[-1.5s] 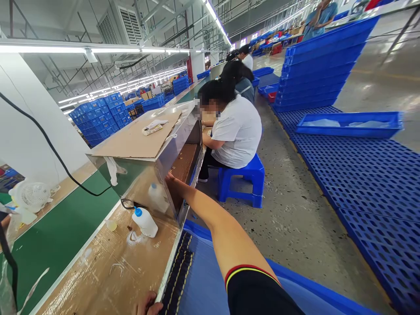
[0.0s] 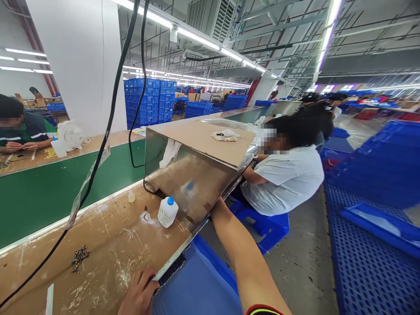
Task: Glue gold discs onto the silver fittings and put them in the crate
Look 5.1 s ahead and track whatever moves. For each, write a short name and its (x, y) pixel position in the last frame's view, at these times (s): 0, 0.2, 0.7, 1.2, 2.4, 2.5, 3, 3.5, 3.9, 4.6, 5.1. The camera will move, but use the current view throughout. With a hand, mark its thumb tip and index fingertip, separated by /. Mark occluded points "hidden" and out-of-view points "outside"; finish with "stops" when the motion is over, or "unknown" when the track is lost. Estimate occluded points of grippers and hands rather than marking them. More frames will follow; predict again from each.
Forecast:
small silver fitting: hidden hidden hidden hidden hidden hidden (79, 277) (61, 301) outside outside outside
left hand: (145, 287)/(159, 287) (145, 289)/(159, 288) (148, 292)/(160, 291) outside outside outside outside outside outside outside outside
right hand: (201, 177)/(196, 179) (202, 177)/(196, 183) (225, 217)/(232, 235) outside (75, 283)/(82, 275) (76, 278)/(80, 275) (82, 278)/(79, 279) (64, 302)/(62, 300) outside outside outside

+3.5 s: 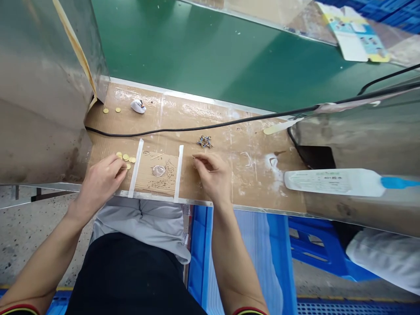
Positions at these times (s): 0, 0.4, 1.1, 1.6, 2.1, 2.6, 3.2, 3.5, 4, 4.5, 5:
small silver fitting: (194, 157) (178, 171) (165, 170) (165, 172) (165, 170) (166, 168) (167, 169) (157, 184) (157, 188) stops
gold disc: hidden (137, 180) (146, 184) (146, 184) (146, 184) (146, 184) (145, 183) (151, 186) (153, 188) stops
left hand: (125, 167)/(126, 171) (140, 181)/(139, 178) (147, 186)/(151, 179) (147, 187)/(151, 180) (147, 187)/(152, 180) (147, 187)/(152, 179) (148, 185)/(152, 178) (151, 188)/(156, 180) (153, 192)/(160, 185) stops
right hand: (198, 160)/(193, 157) (182, 173)/(181, 170) (171, 175)/(164, 170) (171, 175)/(164, 170) (171, 174)/(164, 170) (173, 172)/(166, 168) (174, 173)/(168, 168) (165, 186)/(160, 182) (163, 190)/(157, 187) stops

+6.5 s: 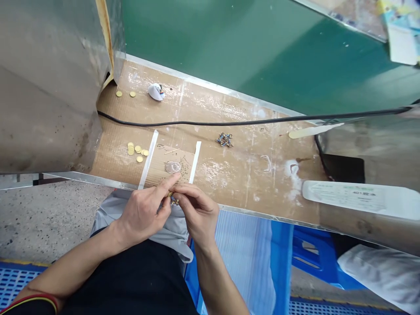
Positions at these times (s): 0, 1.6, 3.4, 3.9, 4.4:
left hand: (166, 195)/(181, 173) (212, 222)/(203, 195) unknown
right hand: (176, 194)/(174, 190) (271, 203)/(272, 205) unknown

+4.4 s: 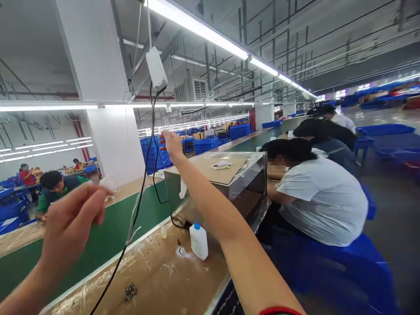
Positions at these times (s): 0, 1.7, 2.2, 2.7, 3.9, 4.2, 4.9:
black power cord with plug: (125, 248) (125, 248) (112, 246) (123, 243) (138, 255) (136, 254) (140, 260)

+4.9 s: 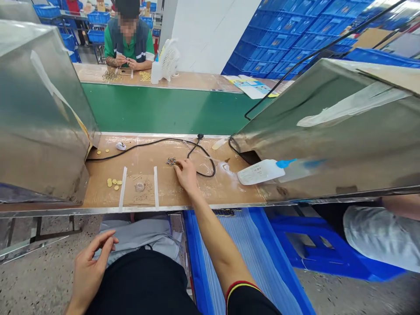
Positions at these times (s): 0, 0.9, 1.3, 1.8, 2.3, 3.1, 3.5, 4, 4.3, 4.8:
small silver fitting: hidden hidden (174, 170) (177, 173) (172, 174) (162, 180) (163, 182) (164, 181) (164, 181) (155, 185)
left hand: (112, 240)/(113, 233) (113, 208)/(117, 202) (112, 211)/(114, 206) (120, 190)/(121, 188) (119, 188)/(118, 189) (118, 190)/(120, 191) (117, 191)/(120, 192) (117, 191)/(120, 194) (117, 192)/(120, 196) (115, 188)/(118, 190)
right hand: (176, 166)/(174, 163) (176, 169)/(170, 164) (176, 170)/(176, 172) (178, 174)/(179, 174) (175, 178)/(170, 176) (165, 182)/(161, 181) (166, 183)/(163, 182) (167, 183)/(163, 182) (167, 183)/(163, 182) (156, 186)/(156, 185)

